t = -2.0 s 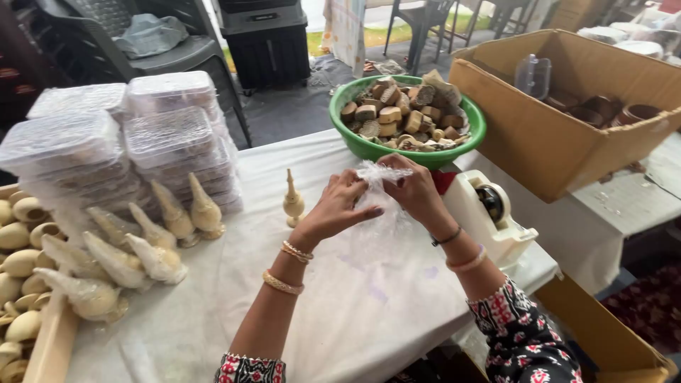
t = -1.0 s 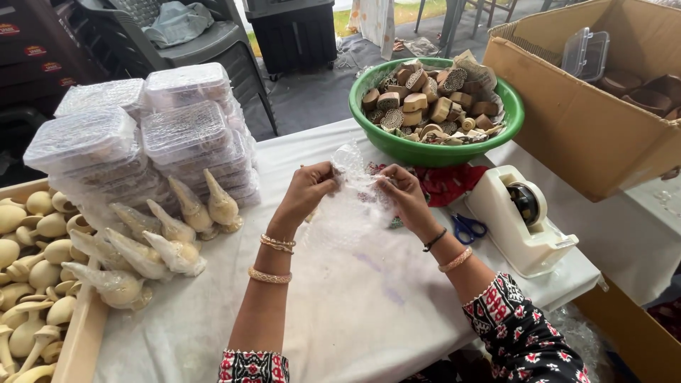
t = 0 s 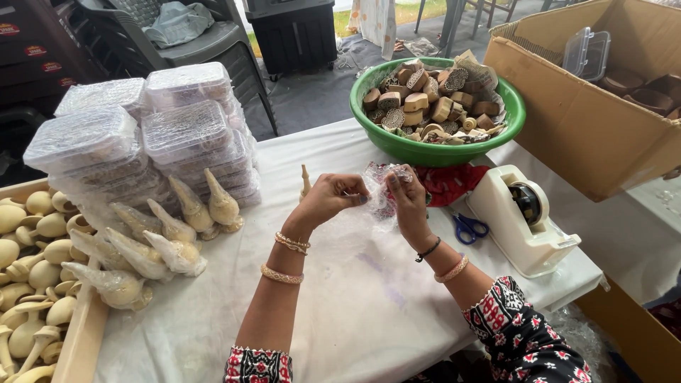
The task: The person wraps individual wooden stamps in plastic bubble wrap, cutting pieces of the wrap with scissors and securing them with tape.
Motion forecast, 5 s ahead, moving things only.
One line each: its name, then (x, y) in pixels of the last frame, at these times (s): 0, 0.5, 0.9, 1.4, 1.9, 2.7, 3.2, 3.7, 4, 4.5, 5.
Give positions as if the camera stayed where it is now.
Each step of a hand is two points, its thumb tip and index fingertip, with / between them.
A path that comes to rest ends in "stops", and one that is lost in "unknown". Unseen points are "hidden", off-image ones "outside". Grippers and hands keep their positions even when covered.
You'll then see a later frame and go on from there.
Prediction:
clear bubble wrap sheet: (381, 196) (374, 192) (381, 197) (378, 189) (373, 195) (346, 214) (331, 212) (326, 214) (333, 209) (341, 203) (312, 202)
left hand: (368, 200)/(368, 199) (366, 188)/(358, 189) (379, 216)/(373, 216) (352, 177)/(352, 179) (334, 193)/(340, 177) (340, 190)/(335, 182) (329, 184)/(323, 169) (317, 178)/(312, 174) (313, 174)/(308, 170) (321, 180)/(317, 177) (294, 156)/(294, 155)
right hand: (391, 176)/(389, 184) (373, 192)/(379, 185) (390, 180)/(396, 179) (414, 161)/(397, 155) (395, 168)/(397, 158) (370, 213)/(363, 176) (328, 179)/(319, 158) (327, 179)/(326, 163) (338, 167)/(332, 160) (349, 149)/(345, 151) (340, 191)/(328, 168)

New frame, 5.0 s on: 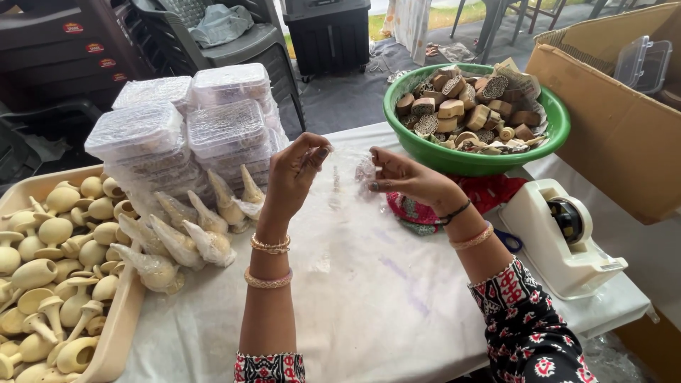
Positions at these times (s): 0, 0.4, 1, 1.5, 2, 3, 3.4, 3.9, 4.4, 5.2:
clear bubble wrap sheet: (343, 197) (346, 201) (357, 208) (352, 221) (346, 249) (343, 269) (356, 275) (383, 258) (381, 219) (378, 221)
blue-handled scissors: (509, 240) (509, 240) (509, 240) (509, 240) (509, 240) (474, 255) (473, 260) (415, 288) (397, 212) (348, 287)
left hand: (329, 151)/(329, 150) (315, 184)/(313, 176) (302, 198)/(294, 191) (314, 238)/(304, 219) (318, 265)/(294, 247) (301, 257)/(295, 249) (310, 262)/(317, 254) (360, 241)/(355, 203) (359, 227)/(349, 185) (340, 254)/(354, 220)
right hand: (371, 188)/(361, 165) (385, 172)/(395, 158) (380, 160)/(383, 154) (376, 168)/(386, 158) (362, 227)/(355, 206) (482, 261)/(485, 236) (485, 263)/(485, 241) (460, 301)/(430, 270) (427, 219)/(428, 189) (397, 302)/(376, 291)

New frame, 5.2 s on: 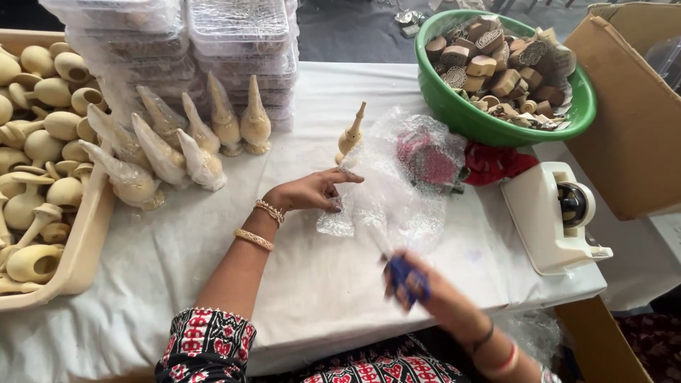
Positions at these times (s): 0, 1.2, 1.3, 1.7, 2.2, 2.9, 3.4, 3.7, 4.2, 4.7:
clear bubble wrap sheet: (392, 186) (406, 179) (405, 181) (407, 183) (410, 189) (384, 192) (408, 225) (406, 223) (406, 226) (359, 254)
blue-handled scissors: (398, 266) (381, 259) (381, 255) (382, 249) (387, 240) (417, 256) (472, 233) (461, 235) stops
bubble wrap offcut piece: hidden hidden hidden hidden hidden hidden hidden hidden (497, 225) (534, 324)
left hand: (345, 214)/(365, 180) (370, 214)/(386, 156) (369, 214)/(385, 156) (369, 217)/(387, 157) (376, 226)/(401, 169) (329, 212)/(352, 159) (383, 198)/(392, 179) (395, 215)/(394, 204) (402, 230)/(403, 212) (388, 227)/(380, 220)
right hand: (414, 278)/(383, 260) (382, 272)/(371, 256) (380, 269)/(370, 253) (374, 264)/(372, 247) (382, 253)/(377, 238) (406, 279)/(403, 248) (459, 243)/(481, 232) (458, 255)/(465, 233) (505, 242)/(507, 240) (524, 323)/(525, 324)

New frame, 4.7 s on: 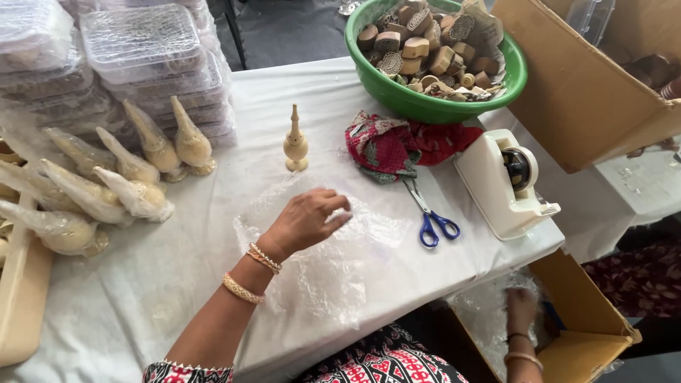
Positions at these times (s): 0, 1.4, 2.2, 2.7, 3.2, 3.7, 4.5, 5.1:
clear bubble wrap sheet: (325, 255) (286, 220) stops
blue-handled scissors: (429, 216) (421, 219) (383, 285) (392, 278) (375, 262) (368, 257) (362, 244) (358, 239)
left hand: (352, 223)/(344, 217) (345, 226)/(328, 181) (350, 237)/(329, 179) (351, 230)/(329, 177) (352, 225)/(327, 174) (353, 227)/(327, 174) (335, 207)/(329, 176) (337, 207)/(330, 176)
right hand: (508, 288)/(509, 289) (423, 234)/(427, 215) (397, 304)/(388, 264) (398, 283)/(382, 278) (369, 271)/(366, 266) (365, 262)/(360, 261) (356, 248)/(358, 252) (350, 244)/(363, 251)

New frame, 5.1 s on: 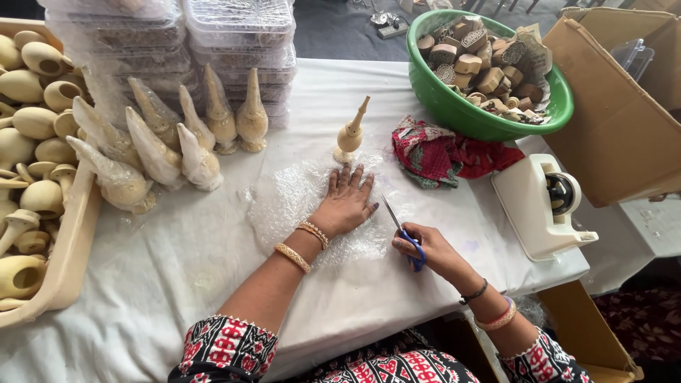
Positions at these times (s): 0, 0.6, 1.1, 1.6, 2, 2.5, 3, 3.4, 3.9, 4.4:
blue-handled scissors: (404, 235) (401, 227) (399, 219) (403, 224) (407, 222) (402, 218) (397, 210) (395, 204) (392, 195) (390, 189)
right hand: (393, 239)/(401, 249) (385, 234)/(398, 241) (385, 223)/(400, 235) (390, 234)/(406, 239) (395, 240)/(391, 229) (388, 223)/(401, 235) (382, 216)/(393, 227) (381, 205)/(390, 220) (378, 194)/(386, 211) (376, 188)/(387, 206)

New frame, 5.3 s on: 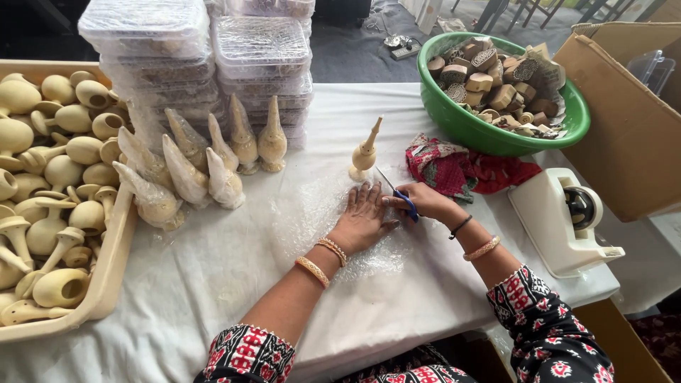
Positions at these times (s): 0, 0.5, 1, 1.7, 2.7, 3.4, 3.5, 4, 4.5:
blue-handled scissors: (397, 194) (396, 187) (397, 180) (402, 172) (435, 220) stops
left hand: (397, 223)/(385, 190) (397, 224)/(385, 188) (397, 224)/(387, 191) (397, 222)/(388, 191) (390, 204)/(386, 187) (405, 226)/(414, 208) stops
right hand: (384, 200)/(401, 209) (382, 194)/(400, 203) (385, 181)/(394, 195) (388, 176)/(399, 188) (423, 239)/(436, 212) (463, 193)/(464, 189) (469, 201)/(470, 193) (428, 205)/(428, 194) (439, 185)/(439, 176)

